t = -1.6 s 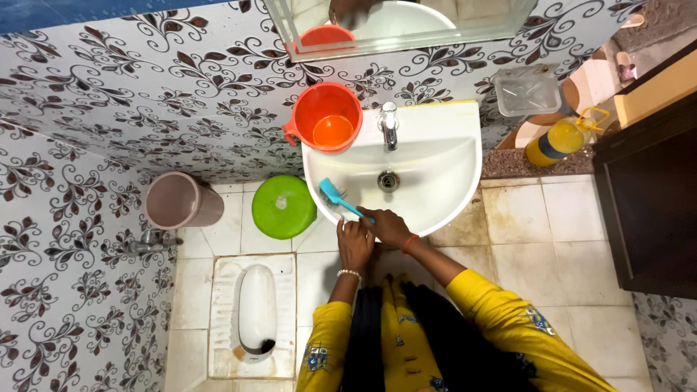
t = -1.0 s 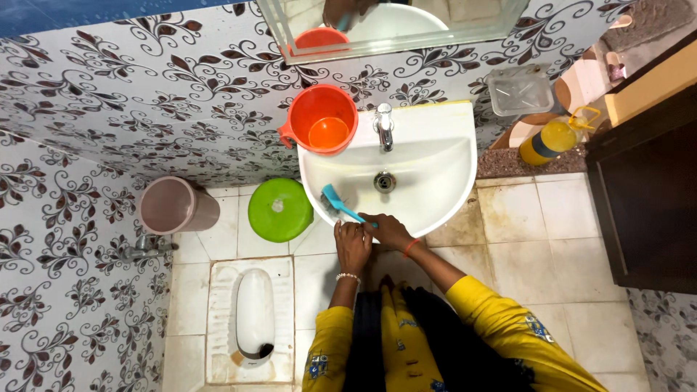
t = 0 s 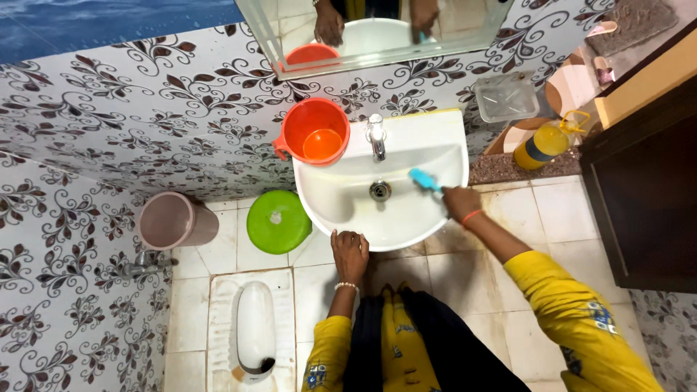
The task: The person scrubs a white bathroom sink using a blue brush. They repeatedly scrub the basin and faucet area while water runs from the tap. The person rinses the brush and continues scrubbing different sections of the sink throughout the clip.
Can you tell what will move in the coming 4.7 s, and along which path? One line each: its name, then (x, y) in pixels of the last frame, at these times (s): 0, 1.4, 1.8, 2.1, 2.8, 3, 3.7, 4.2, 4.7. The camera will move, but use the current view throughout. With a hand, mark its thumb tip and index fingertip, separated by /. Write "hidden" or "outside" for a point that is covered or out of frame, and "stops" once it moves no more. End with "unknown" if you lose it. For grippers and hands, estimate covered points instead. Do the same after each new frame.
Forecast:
blue scrub brush: (435, 187) (379, 214) (333, 212) (382, 217) (386, 214) (383, 216) (403, 209) (383, 216) (344, 217)
right hand: (446, 201)/(446, 197) (390, 222)/(389, 218) (355, 228)/(351, 219) (394, 227)/(392, 222) (396, 224)/(394, 220) (394, 224)/(393, 220) (412, 216)/(412, 218) (394, 225)/(393, 223) (360, 229)/(358, 226)

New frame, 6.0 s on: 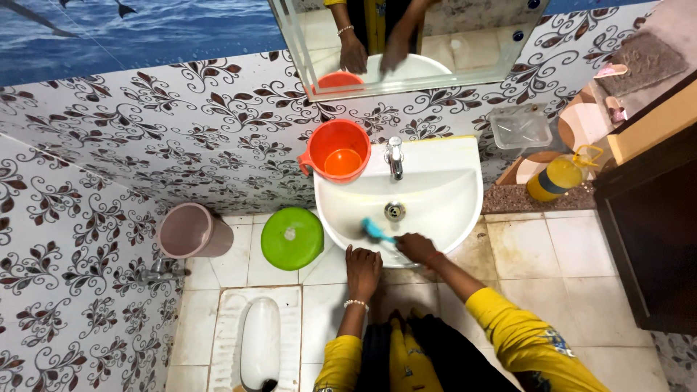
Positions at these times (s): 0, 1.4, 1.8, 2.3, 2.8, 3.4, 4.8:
blue scrub brush: (384, 237) (365, 229) (395, 227) (373, 226) (345, 211) (371, 213) (360, 220)
right hand: (395, 244)/(394, 240) (377, 240)/(374, 233) (401, 237)/(402, 233) (382, 236)/(383, 231) (360, 235)/(359, 221) (380, 226)/(377, 215) (374, 236)/(372, 226)

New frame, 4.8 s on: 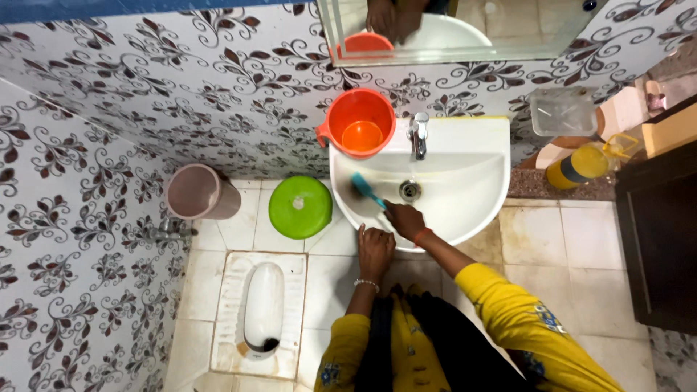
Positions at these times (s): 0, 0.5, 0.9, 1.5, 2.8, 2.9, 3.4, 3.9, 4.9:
blue scrub brush: (371, 195) (391, 200) (380, 192) (369, 196) (412, 194) (390, 191) (417, 197) (412, 214) (425, 214)
left hand: (391, 235)/(388, 237) (393, 238)/(389, 236) (287, 237)/(272, 225) (247, 225)/(234, 211) (391, 239)/(389, 239) stops
right hand: (385, 213)/(383, 202) (402, 215)/(401, 206) (391, 209)/(389, 200) (385, 210)/(381, 200) (421, 210)/(421, 202) (403, 206)/(402, 196) (426, 213)/(427, 207) (423, 225)/(426, 222) (435, 226)/(436, 225)

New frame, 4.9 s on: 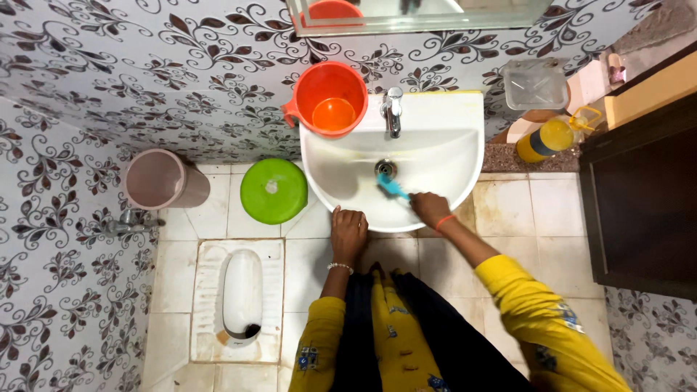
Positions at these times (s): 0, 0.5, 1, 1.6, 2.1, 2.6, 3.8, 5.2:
blue scrub brush: (400, 193) (400, 196) (347, 196) (383, 200) (429, 179) (369, 205) (349, 198) (376, 196)
right hand: (410, 204)/(411, 203) (414, 203)/(415, 204) (366, 218)/(363, 207) (392, 212)/(394, 210) (438, 193)/(439, 192) (385, 218)/(383, 211) (367, 213)/(365, 205) (385, 206)/(385, 202)

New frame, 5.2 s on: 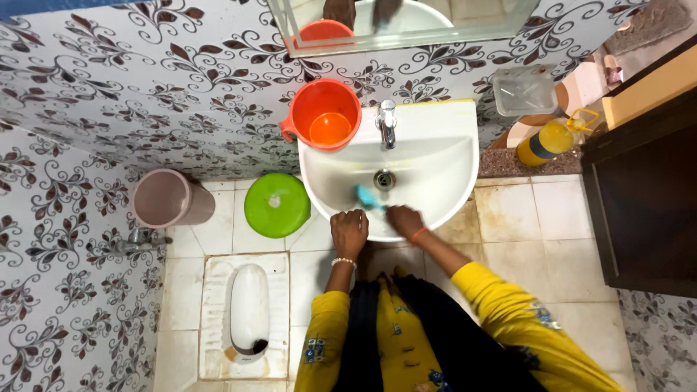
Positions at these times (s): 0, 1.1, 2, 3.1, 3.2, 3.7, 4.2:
blue scrub brush: (377, 205) (380, 178) (427, 195) (383, 209) (419, 206) (369, 215) (365, 212)
left hand: (364, 213)/(361, 216) (362, 214)/(361, 217) (423, 216)/(418, 205) (378, 218)/(371, 219) (410, 219)/(403, 214) (366, 223)/(359, 221) (363, 231)/(362, 225)
right hand: (386, 215)/(385, 211) (394, 193)/(393, 183) (417, 231)/(440, 193) (431, 203)/(445, 178) stops

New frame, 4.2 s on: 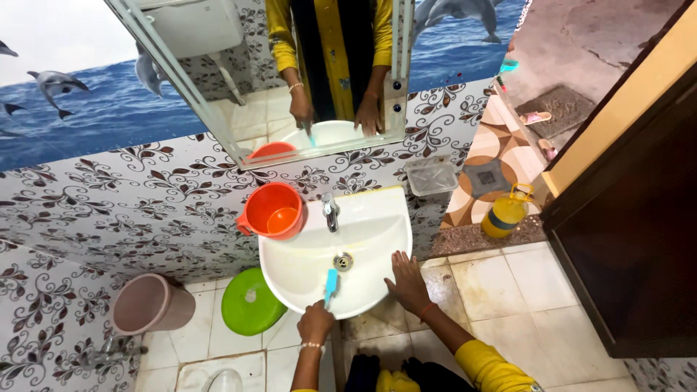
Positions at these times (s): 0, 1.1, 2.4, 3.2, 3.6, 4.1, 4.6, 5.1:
blue scrub brush: (329, 293) (365, 288) (362, 290) (375, 280) (373, 285) (376, 260) (363, 290) (365, 293)
left hand: (327, 312)/(328, 306) (353, 307)/(350, 302) (345, 304)/(345, 298) (360, 297)/(357, 289) (359, 301)/(356, 293) (370, 278)/(368, 271) (356, 305)/(353, 300) (357, 314)/(353, 305)

